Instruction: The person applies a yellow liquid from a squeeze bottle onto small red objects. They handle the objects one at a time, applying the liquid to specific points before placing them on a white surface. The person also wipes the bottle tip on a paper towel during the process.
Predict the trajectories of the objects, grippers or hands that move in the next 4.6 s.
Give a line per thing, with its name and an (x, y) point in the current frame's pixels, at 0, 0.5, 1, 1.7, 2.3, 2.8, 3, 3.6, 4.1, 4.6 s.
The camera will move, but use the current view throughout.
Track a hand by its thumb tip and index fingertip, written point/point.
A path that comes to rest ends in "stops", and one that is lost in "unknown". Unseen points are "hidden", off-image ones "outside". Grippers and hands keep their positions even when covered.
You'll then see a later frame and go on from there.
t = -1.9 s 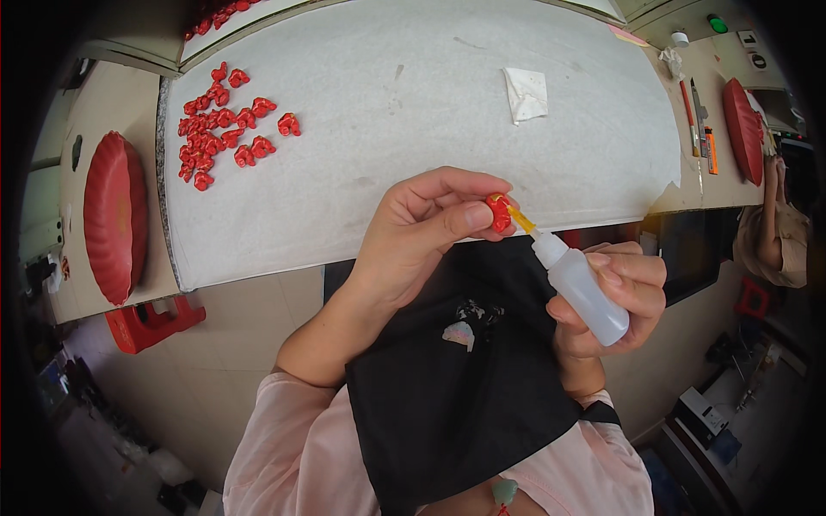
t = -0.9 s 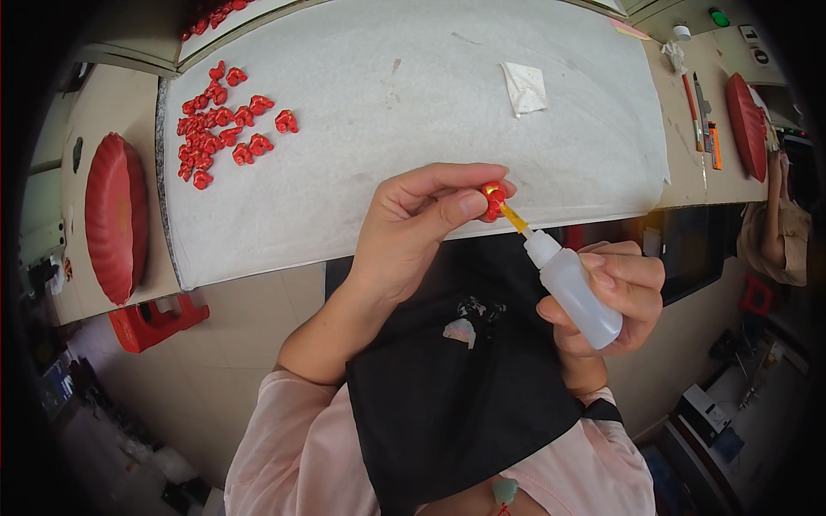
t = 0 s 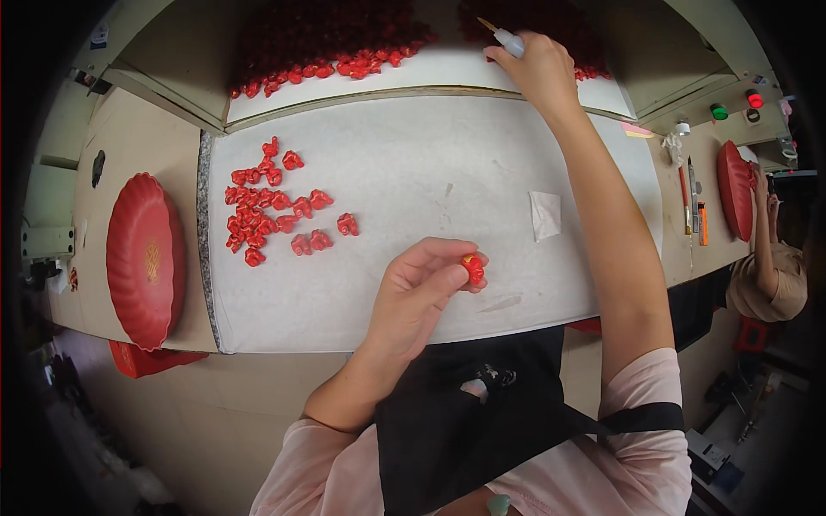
squeeze bottle with yellow nozzle: (511, 44) (503, 49) (597, 316) (583, 341) (572, 355) (579, 363) (583, 361) (580, 356) (596, 343) (592, 347)
red and gold figurine: (472, 268) (457, 281) (530, 329) (548, 339) (541, 347) (548, 354) (550, 355) (546, 351) (545, 344) (560, 346)
tiny red figurine part: hidden hidden (543, 304) (540, 315) (533, 326) (539, 330) (543, 331) (539, 326) (538, 318) (545, 325)
left hand: (457, 271)/(467, 250) (447, 270)/(458, 248) (508, 305)/(515, 281) (521, 317)/(527, 297) (519, 329)/(526, 310) (523, 335)/(532, 319) (524, 336)/(533, 317) (522, 331)/(530, 311) (510, 311)/(528, 302) (523, 329)/(531, 310)
right hand: (493, 51)/(513, 51) (497, 57)/(504, 49) (550, 309)/(554, 302) (543, 322)/(551, 316) (536, 329)/(547, 322) (537, 336)/(552, 328) (540, 336)/(554, 326) (539, 333)/(550, 323) (553, 325)/(566, 312) (552, 331)/(564, 320)

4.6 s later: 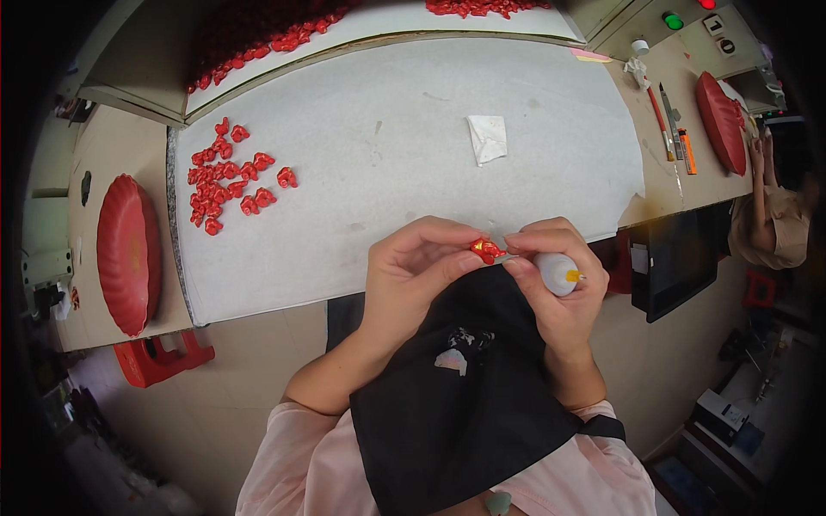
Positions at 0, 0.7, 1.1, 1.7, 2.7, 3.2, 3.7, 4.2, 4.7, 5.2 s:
squeeze bottle with yellow nozzle: (558, 273) (546, 266) (550, 264) (548, 257) (596, 260) (633, 285) (640, 281) (636, 269) (621, 273) (610, 279)
red and gold figurine: (484, 250) (487, 250) (491, 252) (492, 248) (344, 176) (269, 148) (289, 140) stops
tiny red figurine part: (497, 252) (495, 249) (496, 249) hidden (354, 179) hidden hidden hidden hidden hidden
left hand: (472, 259)/(476, 235) (476, 260)/(477, 242) (470, 257)/(481, 248) (467, 256)/(480, 246) (339, 189)/(341, 171) (265, 138)/(274, 123) (572, 243)/(598, 184) (577, 228)/(603, 190) (563, 222)/(611, 204) (570, 221)/(605, 207)
right hand: (506, 258)/(516, 242) (499, 250)/(506, 247) (502, 250)/(508, 248) (503, 248)/(507, 246) (559, 255)/(571, 237) (619, 285)/(640, 272) (636, 279)/(641, 260) (634, 272)/(634, 244) (619, 277)/(618, 247) (603, 280)/(615, 256)

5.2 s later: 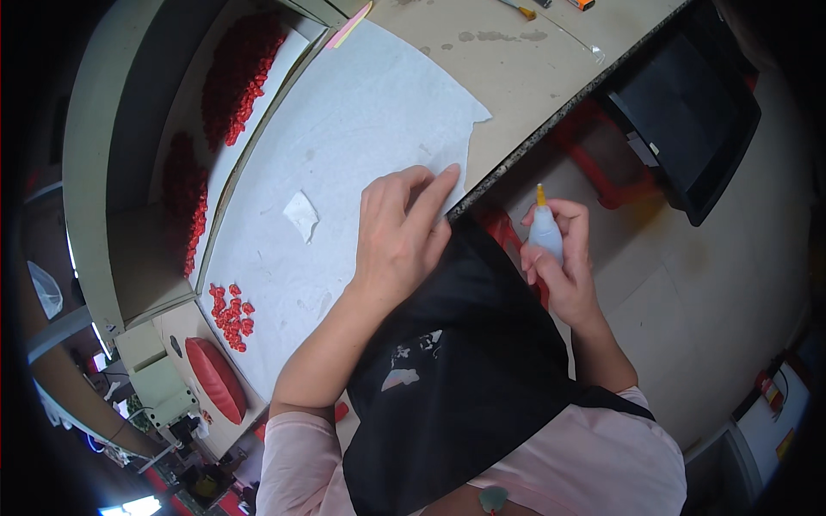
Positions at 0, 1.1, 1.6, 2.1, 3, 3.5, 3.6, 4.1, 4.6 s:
squeeze bottle with yellow nozzle: (545, 237) (557, 190) (554, 172) (538, 172) (578, 170) (511, 95) (522, 85) (530, 88) (480, 127)
left hand: (431, 215)/(449, 175) (445, 182)/(436, 120) unknown
right hand: (531, 245)/(540, 202) (534, 198)/(566, 174) (531, 176)/(565, 160) (516, 178)/(549, 161) (550, 181)/(578, 150) (511, 112)/(517, 80) (519, 105)/(528, 76) (527, 102)/(542, 76) (485, 139)/(489, 103)

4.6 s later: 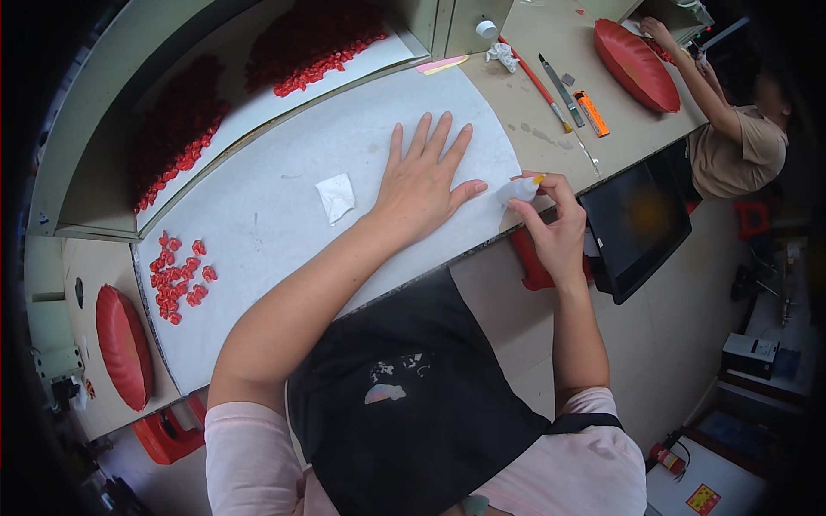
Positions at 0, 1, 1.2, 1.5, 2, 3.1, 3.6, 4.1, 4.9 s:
squeeze bottle with yellow nozzle: (519, 191) (531, 129) (532, 128) (523, 107) (518, 109) (531, 128) (526, 132) (525, 127) (488, 117)
right hand: (518, 200)/(532, 177) (547, 139)/(535, 121) (550, 138)/(539, 118) (519, 116)/(525, 91) (514, 119)/(517, 95) (540, 137)/(537, 122) (544, 140)/(535, 127) (545, 138)/(538, 123) (495, 129)/(500, 104)

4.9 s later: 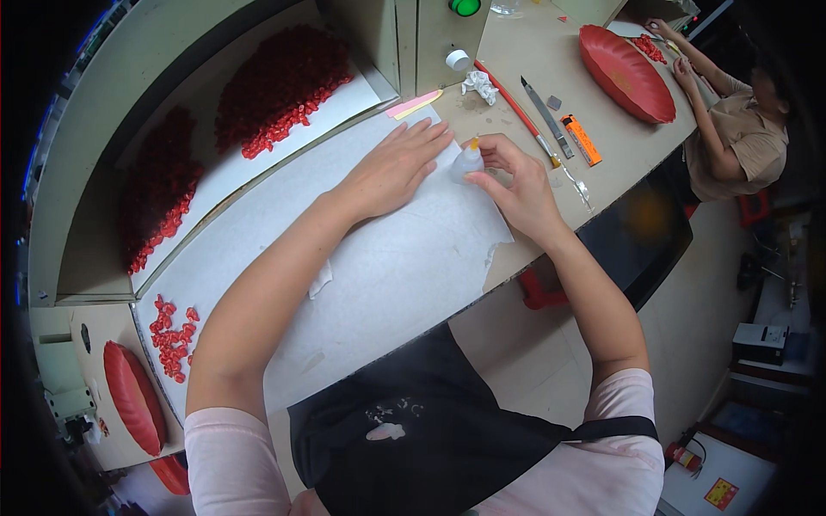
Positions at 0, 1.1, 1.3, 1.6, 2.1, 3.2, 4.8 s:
squeeze bottle with yellow nozzle: (467, 163) (495, 166) (477, 148) (518, 188) (508, 222) (470, 198) (392, 315)
folded white paper towel: (321, 279) (321, 279) (321, 279) (321, 279) (321, 279) (310, 248) (299, 244)
right hand: (475, 175)/(480, 145) (498, 176)/(500, 148) (486, 162)/(487, 135) (523, 197)/(526, 171) (522, 230)/(522, 204) (467, 208)/(475, 173) (393, 326)/(393, 285)

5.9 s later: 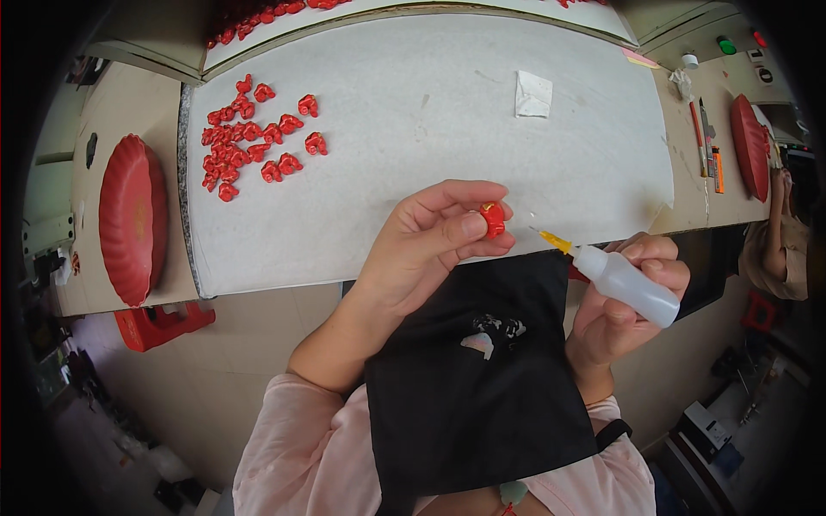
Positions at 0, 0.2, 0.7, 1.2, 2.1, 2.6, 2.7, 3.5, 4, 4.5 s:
squeeze bottle with yellow nozzle: (630, 286) (603, 301) (581, 310) (577, 309) (576, 309) (578, 310) (577, 313) (570, 313) (587, 305) (575, 302)
left hand: (472, 220)/(497, 185) (480, 220)/(504, 189) (479, 217)/(509, 192) (481, 217)/(510, 195) (482, 220)/(509, 201) (487, 220)/(508, 195) (485, 218)/(507, 193) (479, 218)/(503, 194) (481, 216)/(499, 192) (481, 219)/(496, 192)
right hand: (608, 316)/(652, 265) (546, 318)/(624, 286) (532, 332)/(598, 292) (527, 330)/(594, 292) (524, 323)/(593, 296) (524, 324)/(593, 298) (524, 330)/(593, 300) (519, 329)/(584, 300) (536, 322)/(602, 286) (521, 318)/(588, 282)

